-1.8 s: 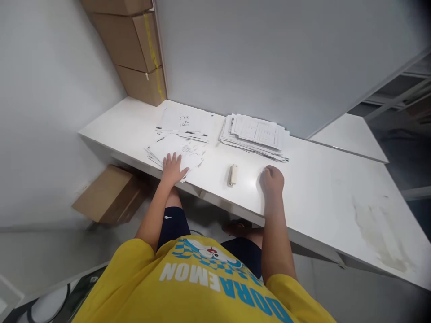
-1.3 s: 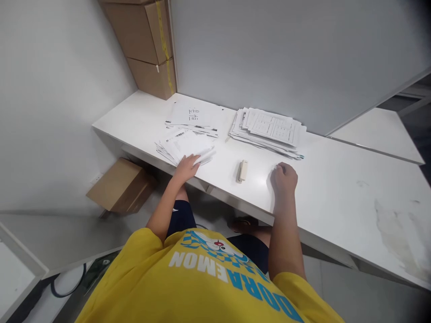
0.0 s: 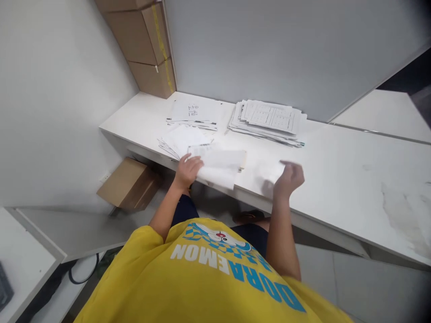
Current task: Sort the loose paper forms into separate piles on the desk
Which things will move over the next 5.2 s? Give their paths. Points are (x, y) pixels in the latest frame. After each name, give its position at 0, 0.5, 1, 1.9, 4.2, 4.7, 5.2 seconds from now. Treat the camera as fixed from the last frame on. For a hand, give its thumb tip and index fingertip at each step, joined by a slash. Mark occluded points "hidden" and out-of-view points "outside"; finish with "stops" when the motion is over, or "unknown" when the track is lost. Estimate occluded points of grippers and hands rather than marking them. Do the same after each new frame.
white forms with handwritten notes: (218, 165) (233, 204) (244, 180) (241, 187) (252, 183) (258, 179) hidden
left hand: (197, 167)/(204, 166) (211, 201)/(218, 203) (206, 171)/(218, 169) (218, 169)/(217, 171) unknown
right hand: (285, 166)/(276, 163) (247, 197)/(241, 191) (261, 192)/(264, 187) (263, 198)/(264, 197) (272, 198)/(278, 192) (277, 199)/(283, 191) unknown

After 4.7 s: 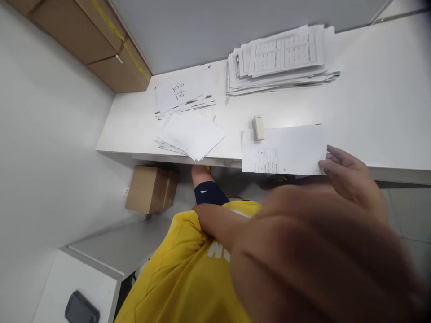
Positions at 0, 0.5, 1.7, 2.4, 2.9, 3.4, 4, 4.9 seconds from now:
white forms with handwritten notes: (284, 150) hidden hidden hidden (277, 54) stops
white forms with small text block: hidden hidden hidden (197, 139) (193, 137) (194, 141) (256, 133) (276, 177)

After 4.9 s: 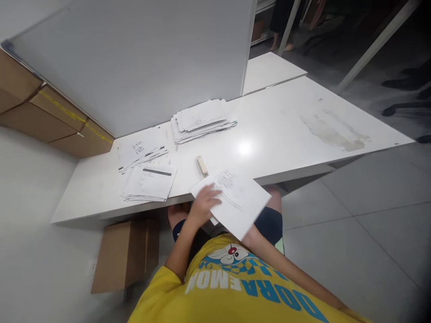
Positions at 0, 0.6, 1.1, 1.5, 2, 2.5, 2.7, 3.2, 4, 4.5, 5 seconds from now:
white forms with small text block: (232, 200) (224, 189) (226, 190) (223, 190) (221, 185) (224, 187) (222, 185) (225, 124) (200, 121) stops
left hand: (216, 204)/(222, 205) (180, 188)/(181, 182) (205, 192)/(205, 191) (200, 189)/(199, 198) (186, 184)/(186, 192) (215, 166)/(216, 158) (214, 168)/(216, 162) (211, 169)/(203, 157) (212, 171)/(207, 159) (217, 172)/(211, 160) (215, 171)/(212, 162)
right hand: (229, 206)/(224, 215) (225, 202)/(223, 194) (228, 200)/(226, 192) (249, 189)/(246, 190) (244, 187)/(242, 183) (246, 191)/(244, 190) (246, 188)/(244, 188) (256, 128)/(253, 130) (217, 137)/(218, 126) (215, 142)/(214, 133) (186, 136)/(186, 129)

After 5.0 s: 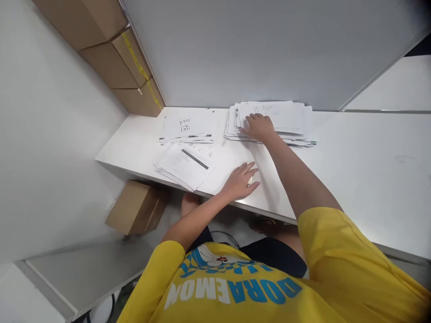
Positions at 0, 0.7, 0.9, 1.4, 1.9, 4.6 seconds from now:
white forms with black stripe: (187, 164) (187, 164) (194, 169) (207, 169) (208, 168) (239, 207)
right hand: (242, 128)/(245, 120) (191, 168)/(186, 156) (184, 186)/(179, 169) (195, 179)/(196, 163) (199, 171)/(197, 162) (253, 230)/(235, 209)

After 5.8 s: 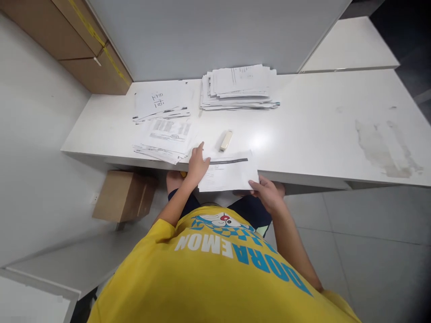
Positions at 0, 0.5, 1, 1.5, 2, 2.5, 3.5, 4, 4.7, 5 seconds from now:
white forms with black stripe: (228, 171) (236, 169) (244, 169) (248, 171) (261, 151) (253, 120) (240, 71) stops
white forms with table and stamp: (168, 135) (168, 135) (168, 135) (168, 135) (168, 135) (168, 135) (192, 165) (203, 165) (218, 165) (220, 164)
left hand: (208, 158)/(205, 142) (218, 148)/(218, 140) (235, 148)/(240, 140) (233, 155)/(234, 139) (234, 150)/(236, 136) (165, 161)/(169, 156) (201, 185)/(207, 180) (202, 190)/(208, 187) (205, 165)/(201, 157) (204, 159)/(201, 153)
right hand: (247, 180)/(250, 182) (253, 182)/(255, 180) (259, 184)/(262, 179) (264, 183)/(266, 181) (295, 159)/(291, 147) unknown

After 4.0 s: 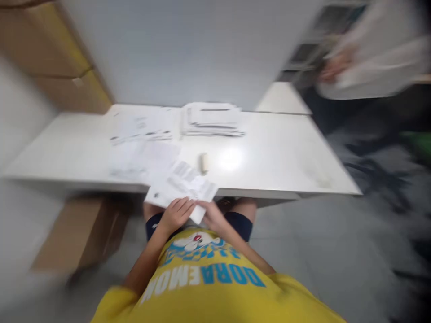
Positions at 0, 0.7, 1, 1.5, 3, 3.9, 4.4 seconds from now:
white forms with table and stamp: (189, 188) (204, 187) (205, 186) (206, 188) (221, 178) stops
small cream stapler: (204, 162) (204, 162) (204, 162) (204, 162) (204, 153) stops
left hand: (189, 215)/(195, 211) (192, 189)/(187, 180) (190, 183)/(187, 176) (189, 176)/(182, 164) (202, 168)/(209, 159) (205, 170)/(207, 159) (207, 170)/(203, 153)
right hand: (196, 203)/(195, 198) (226, 189)/(224, 181) (232, 187)/(229, 180) (230, 187)/(228, 181) (243, 179)/(241, 177) (243, 179)/(241, 177) (245, 181)/(244, 181)

